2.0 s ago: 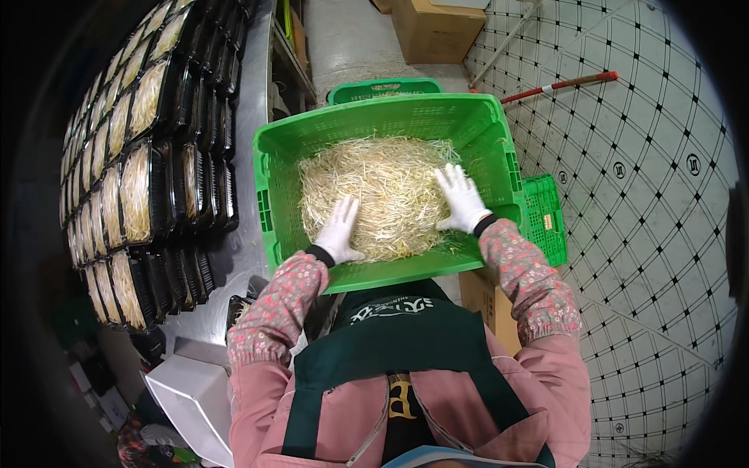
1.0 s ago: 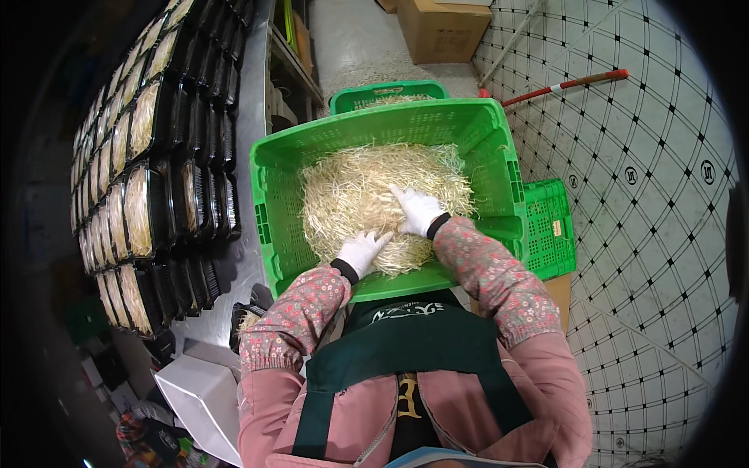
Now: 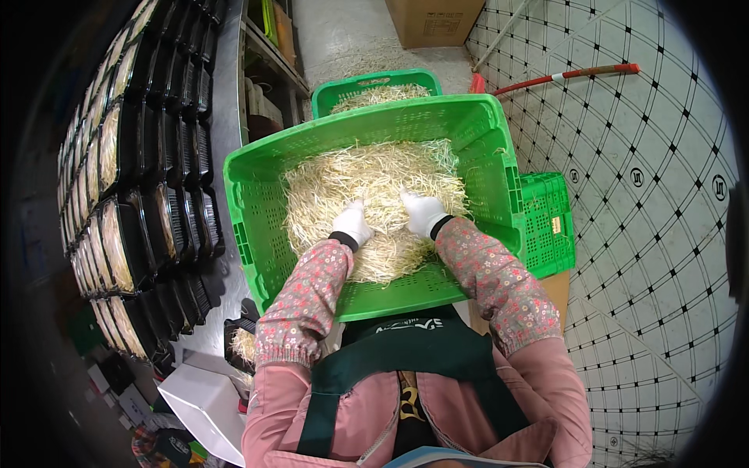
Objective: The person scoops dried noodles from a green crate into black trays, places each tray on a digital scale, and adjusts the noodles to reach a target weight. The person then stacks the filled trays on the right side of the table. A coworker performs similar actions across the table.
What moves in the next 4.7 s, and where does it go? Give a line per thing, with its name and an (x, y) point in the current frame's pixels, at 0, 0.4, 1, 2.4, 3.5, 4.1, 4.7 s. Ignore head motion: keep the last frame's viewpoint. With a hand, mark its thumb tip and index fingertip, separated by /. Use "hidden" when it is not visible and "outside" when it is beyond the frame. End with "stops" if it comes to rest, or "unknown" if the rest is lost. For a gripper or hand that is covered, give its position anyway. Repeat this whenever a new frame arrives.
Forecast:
black plastic tray: (241, 345) (241, 345) (241, 345) (237, 385) (270, 442) (269, 440) (271, 446)
handful of pale noodles: (389, 211) (404, 162) (368, 219) (244, 322) (265, 434) (263, 434) (271, 446)
left hand: (373, 233)/(360, 195) (352, 235)/(362, 202) (359, 233)/(345, 216) (239, 398)/(233, 395) (272, 436)/(259, 437) (272, 436)/(260, 438) (283, 467)/(279, 467)
right hand: (412, 216)/(403, 195) (418, 175)/(424, 168) (381, 236)/(373, 180) (270, 327)/(229, 312) (267, 420)/(253, 418) (237, 416)/(231, 412) (265, 434)/(238, 439)

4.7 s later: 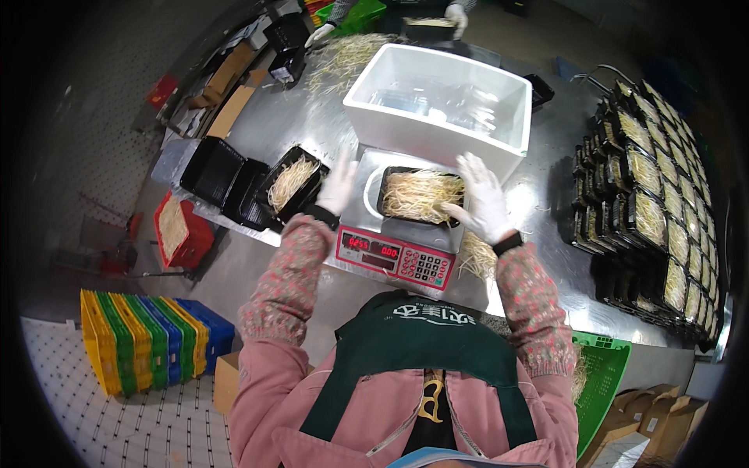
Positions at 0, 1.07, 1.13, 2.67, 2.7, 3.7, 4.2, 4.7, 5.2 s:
black plastic tray: (421, 195) (424, 194) (420, 193) (422, 196) (419, 194) (406, 191) (426, 192) stops
handful of pale noodles: (421, 195) (432, 195) (432, 196) (432, 199) (427, 200) (416, 192) (428, 192) (441, 192) (440, 195)
left hand: (355, 165)/(347, 148) (425, 217)/(411, 166) (432, 215)/(422, 172) (421, 198)/(423, 175) (422, 198)/(424, 177) (400, 188)/(400, 165) (413, 198)/(409, 171) (423, 191)/(424, 166) (446, 199)/(443, 173)
right hand: (449, 208)/(463, 163) (469, 216)/(480, 168) (459, 211)/(462, 181) (441, 190)/(447, 170) (433, 191)/(442, 172) (472, 191)/(480, 170) (438, 190)/(438, 181) (470, 187)/(472, 171) (441, 131)/(449, 121)

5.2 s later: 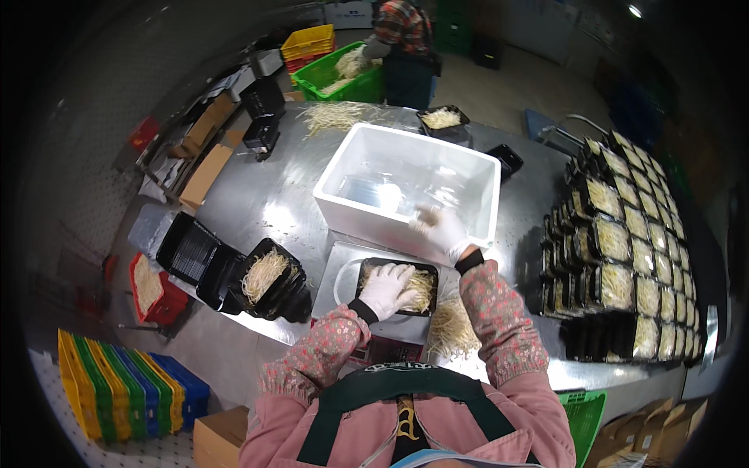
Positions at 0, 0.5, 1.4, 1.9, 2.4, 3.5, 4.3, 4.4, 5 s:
black plastic tray: (397, 287) (396, 289) (396, 289) (396, 281) (402, 284) (397, 290) (404, 299) (426, 310) (554, 340)
black plastic tray: (264, 275) (264, 275) (264, 275) (264, 275) (264, 275) (264, 275) (268, 269) (267, 270) (394, 247)
clear plastic lid: hidden (378, 195) (422, 237) (396, 282) (402, 285) (395, 290) (404, 299) (428, 310) (555, 340)
handful of pale noodles: (408, 289) (396, 289) (396, 289) (396, 282) (402, 284) (382, 292) (404, 299) (427, 310) (554, 340)
left hand: (414, 293)/(412, 268) (333, 308)/(330, 295) (309, 283)/(308, 261) (367, 254)/(366, 246) (376, 261)/(376, 250) (367, 294)/(355, 293) (265, 289)/(262, 278) (257, 288)/(252, 279) (376, 279)/(380, 272)
right hand: (411, 227)/(419, 212) (397, 184)/(401, 180) (453, 234)/(446, 224) (423, 263)/(428, 261) (428, 261)/(433, 265) (376, 268)/(386, 245) (430, 295)/(427, 290) (449, 312)/(447, 307) (540, 352)/(540, 352)

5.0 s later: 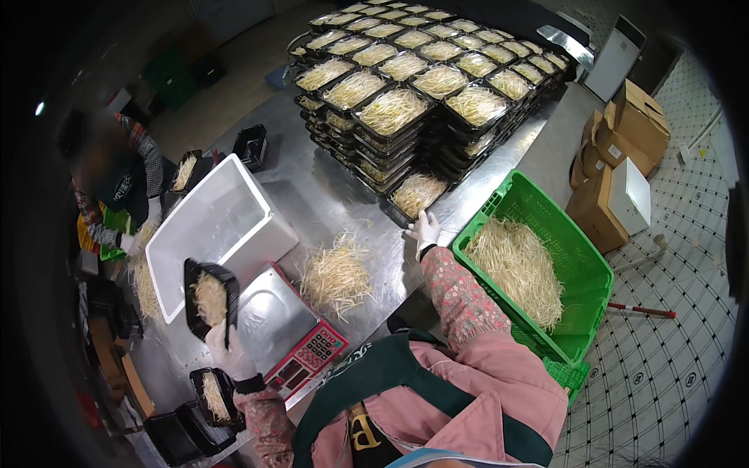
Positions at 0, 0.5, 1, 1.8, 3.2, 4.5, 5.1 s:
black plastic tray: (211, 300) (355, 229) (359, 233) (359, 233) (359, 233) (360, 233) (254, 304)
handful of pale noodles: hidden hidden hidden (515, 287) (538, 275) (519, 284) (364, 224)
left hand: (233, 328)/(227, 322) (353, 252)/(355, 244) (482, 271)/(495, 243) (494, 286)/(511, 270) (496, 284)/(507, 278) (327, 249)/(322, 255) (232, 329)/(224, 321)
right hand: (422, 212)/(427, 211) (482, 306)/(482, 295) (503, 307)/(527, 273) (513, 305)/(530, 278) (543, 285)/(541, 281) (517, 300)/(528, 273) (369, 250)/(365, 208)

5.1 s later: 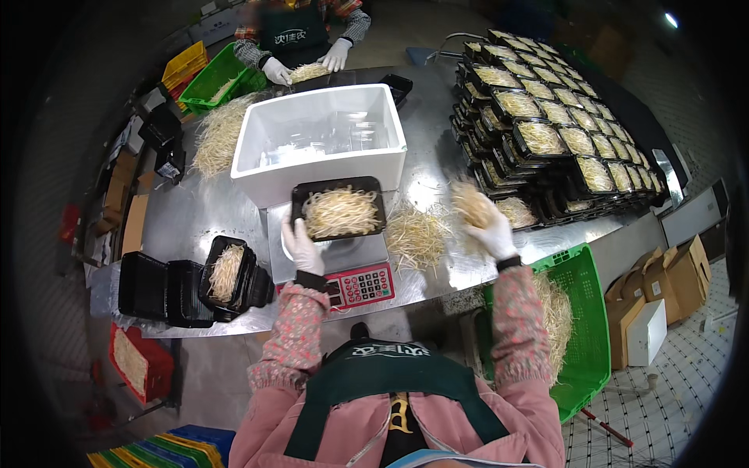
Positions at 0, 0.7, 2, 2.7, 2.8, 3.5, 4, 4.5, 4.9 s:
black plastic tray: (338, 209) (316, 213) (330, 229) (327, 232) (326, 230) (331, 226) (325, 222) (324, 224) (317, 225)
handful of pale noodles: (473, 205) (415, 190) (344, 224) (328, 232) (319, 235) (333, 227) (336, 217) (325, 227) (326, 224)
left hand: (299, 219)/(293, 207) (284, 221)/(275, 204) (325, 231)/(317, 214) (263, 240)/(255, 228) (290, 233)/(281, 219) (321, 241)/(296, 212) (334, 236)/(324, 207) (320, 232)/(305, 214) (308, 231)/(299, 215)
right hand: (464, 227)/(478, 194) (417, 211)/(421, 175) (370, 215)/(368, 212) (369, 229)/(371, 184) (333, 243)/(331, 202) (352, 209)/(350, 183) (339, 239)/(341, 241) (325, 221)/(318, 208) (339, 217)/(335, 207)

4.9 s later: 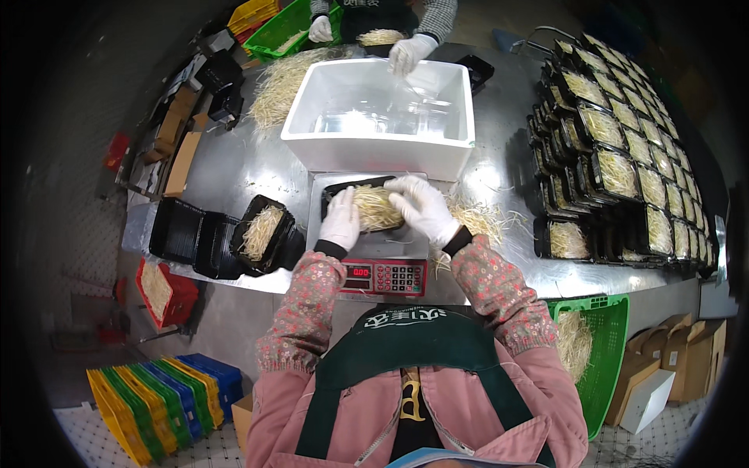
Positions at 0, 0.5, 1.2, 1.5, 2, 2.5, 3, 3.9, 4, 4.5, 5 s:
black plastic tray: (364, 206) (349, 223) (356, 216) (394, 203) stops
handful of pale noodles: (373, 207) (359, 225) (364, 218) (401, 206) (399, 205) (402, 204) (406, 200) (397, 206) (408, 206) (399, 205) (389, 207)
left hand: (354, 207)/(348, 189) (337, 226)/(336, 205) (345, 221)/(342, 197) (378, 208)/(375, 181) (379, 200)/(372, 173) (380, 204)/(384, 182) (375, 205)/(368, 179) (388, 219)/(373, 178) (411, 219)/(403, 187) (399, 224)/(378, 170) (334, 222)/(328, 205)
right hand: (387, 206)/(386, 193) (429, 198)/(430, 175) (461, 242)/(476, 200) (458, 227)/(464, 216) (413, 192)/(414, 184) (472, 193)/(474, 189) (382, 218)/(385, 188) (439, 213)/(439, 167) (429, 207)/(428, 195) (466, 172)/(466, 171) (410, 202)/(409, 189)

